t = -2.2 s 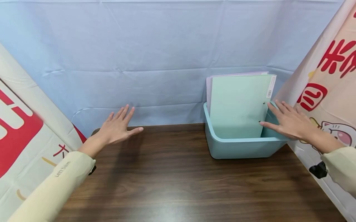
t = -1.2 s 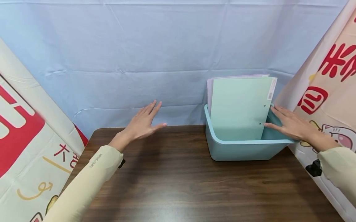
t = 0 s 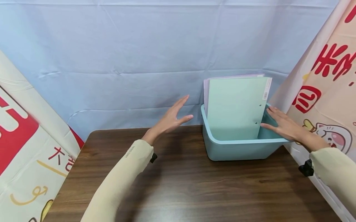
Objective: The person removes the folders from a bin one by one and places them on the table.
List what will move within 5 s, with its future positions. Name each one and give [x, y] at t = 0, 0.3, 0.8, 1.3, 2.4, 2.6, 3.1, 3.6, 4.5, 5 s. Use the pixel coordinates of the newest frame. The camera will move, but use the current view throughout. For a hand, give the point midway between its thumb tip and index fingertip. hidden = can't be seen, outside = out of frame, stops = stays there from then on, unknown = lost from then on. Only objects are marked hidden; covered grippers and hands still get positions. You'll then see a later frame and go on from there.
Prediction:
mint green folder: [235, 112] [235, 112] [235, 112] [235, 112] [235, 112] [235, 112] [235, 112] [236, 111] [233, 111] [233, 105]
left hand: [195, 105] [199, 105] [207, 101] [214, 98] [220, 94] [221, 95] [227, 98] [230, 101] [228, 101] [226, 96]

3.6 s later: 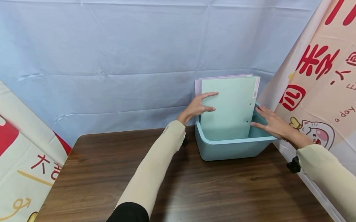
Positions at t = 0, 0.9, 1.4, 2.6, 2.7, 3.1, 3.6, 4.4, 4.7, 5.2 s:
mint green folder: [226, 112] [224, 111] [224, 105] [220, 88] [219, 86] [215, 81] [208, 78] [184, 89] [170, 95] [146, 108]
left hand: [221, 101] [219, 101] [216, 97] [204, 87] [203, 86] [196, 83] [185, 82] [159, 92] [147, 97] [124, 105]

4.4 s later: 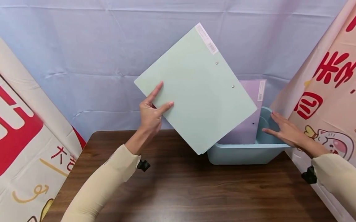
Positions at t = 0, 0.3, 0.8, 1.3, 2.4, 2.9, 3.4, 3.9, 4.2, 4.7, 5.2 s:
mint green folder: [197, 90] [183, 96] [160, 107] [139, 118] [113, 137] [108, 142] [106, 146] [101, 153] [100, 155] [100, 156] [106, 161]
left hand: [172, 93] [160, 97] [138, 104] [119, 111] [99, 118] [98, 122] [95, 126] [96, 129] stops

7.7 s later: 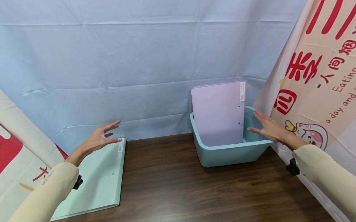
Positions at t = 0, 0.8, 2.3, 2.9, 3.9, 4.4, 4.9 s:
left hand: [125, 130] [146, 127] [185, 114] [195, 110] [205, 103] [212, 103] [216, 107]

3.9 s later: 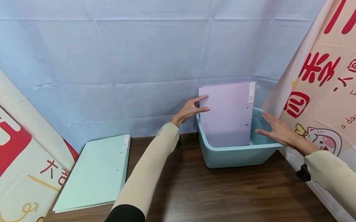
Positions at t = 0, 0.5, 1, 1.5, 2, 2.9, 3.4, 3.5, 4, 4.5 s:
lavender folder: [226, 117] [228, 117] [229, 118] [229, 118] [228, 117] [230, 110] [228, 104] [227, 103] [220, 98] [213, 95]
left hand: [213, 102] [220, 102] [224, 106] [222, 107] [221, 107] [219, 101] [214, 97] [213, 97] [204, 93] [195, 90]

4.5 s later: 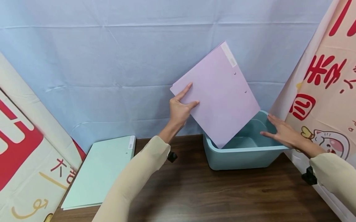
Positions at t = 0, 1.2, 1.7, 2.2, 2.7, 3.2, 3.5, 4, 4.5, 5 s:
lavender folder: [217, 97] [196, 90] [184, 93] [170, 104] [159, 116] [155, 125] [158, 137] [161, 146] [162, 150] [165, 153]
left hand: [200, 92] [173, 87] [161, 88] [146, 95] [137, 103] [136, 109] [140, 116] [145, 123] [149, 128] [152, 130]

